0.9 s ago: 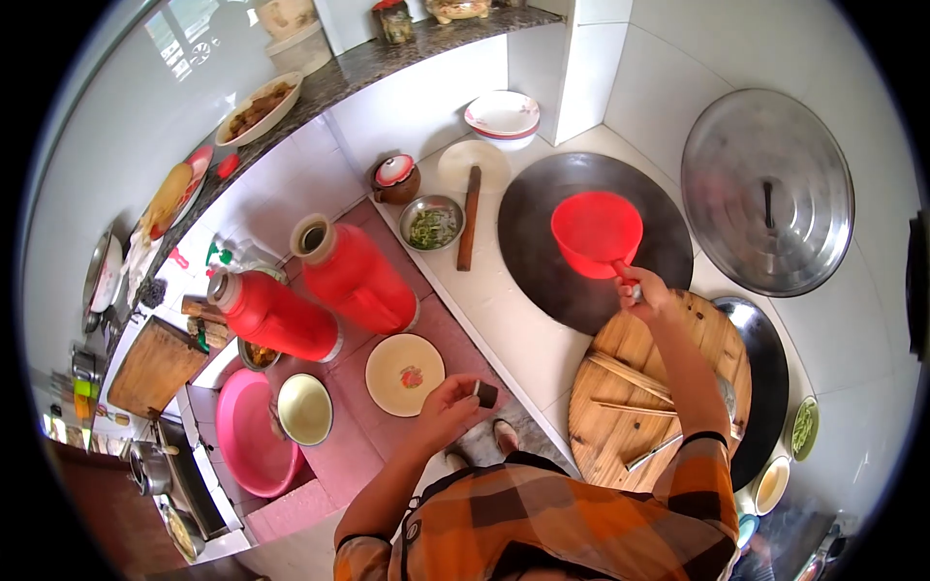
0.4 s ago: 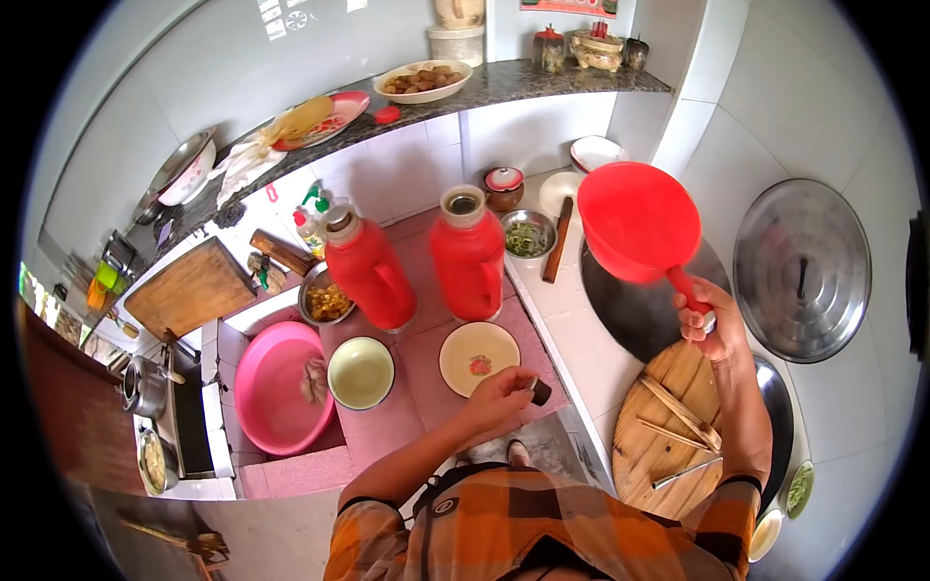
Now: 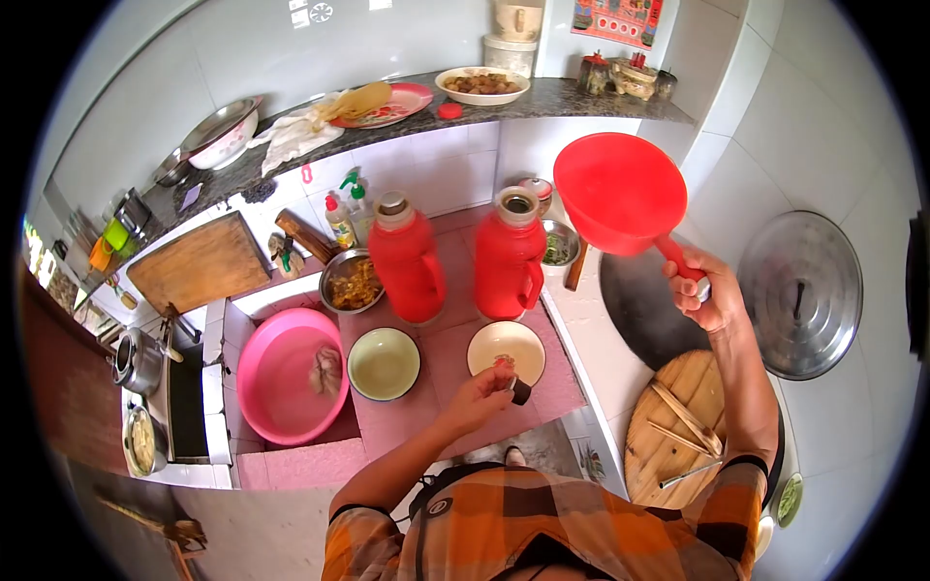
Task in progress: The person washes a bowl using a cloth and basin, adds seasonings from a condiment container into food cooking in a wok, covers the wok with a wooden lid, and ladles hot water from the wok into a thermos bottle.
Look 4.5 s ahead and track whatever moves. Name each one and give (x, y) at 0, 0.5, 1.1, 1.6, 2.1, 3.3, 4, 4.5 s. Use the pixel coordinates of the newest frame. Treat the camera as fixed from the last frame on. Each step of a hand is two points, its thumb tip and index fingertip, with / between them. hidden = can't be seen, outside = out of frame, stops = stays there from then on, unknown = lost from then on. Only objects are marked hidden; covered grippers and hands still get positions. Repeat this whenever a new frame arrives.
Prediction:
red plastic water ladle: (620, 193) (590, 184) (585, 179) (581, 176) (579, 170) (583, 150) (586, 139) (579, 135)
small dark thermos stopper: (520, 391) (494, 396) (495, 396) (492, 396) (492, 395) (490, 393) stops
left hand: (510, 396)/(517, 377) (484, 401)/(489, 383) (484, 401)/(490, 379) stops
right hand: (689, 256)/(670, 247) (660, 233)/(644, 230) (653, 223)/(642, 220) (650, 220)/(639, 217) (649, 213)/(639, 214) (650, 199)/(638, 192) (648, 189)/(641, 182) (643, 189)/(634, 179)

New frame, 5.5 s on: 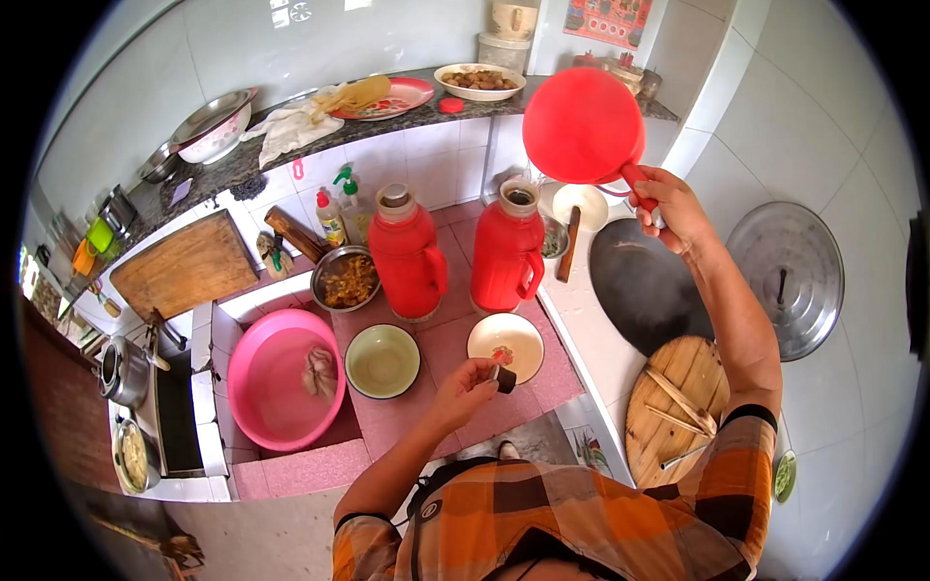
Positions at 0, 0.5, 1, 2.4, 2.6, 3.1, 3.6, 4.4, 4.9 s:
red plastic water ladle: (584, 128) (578, 131) (577, 142) (668, 280) (670, 282) (670, 296) (666, 292) (671, 291) (672, 282)
small dark thermos stopper: (504, 379) (507, 377) (506, 376) (520, 187) (525, 189) (532, 189) (521, 190) (523, 191) (494, 175)
red thermos bottle: (507, 250) (507, 250) (507, 250) (507, 250) (507, 250) (507, 250) (507, 250) (507, 250) (500, 226)
left hand: (496, 386)/(499, 366) (498, 384)/(502, 364) (496, 383)/(502, 361) (527, 194)/(522, 180) (527, 175)/(527, 163) (517, 189)/(532, 184) (508, 197)/(519, 190) (534, 261)/(517, 253) (526, 249)/(512, 255)
right hand: (640, 183)/(631, 172) (633, 192)/(628, 177) (628, 201)/(622, 186) (691, 322)/(681, 315) (692, 323)/(684, 316) (670, 331)/(668, 326) (677, 325)/(673, 321) (681, 319)/(678, 318) (676, 308)/(676, 307)

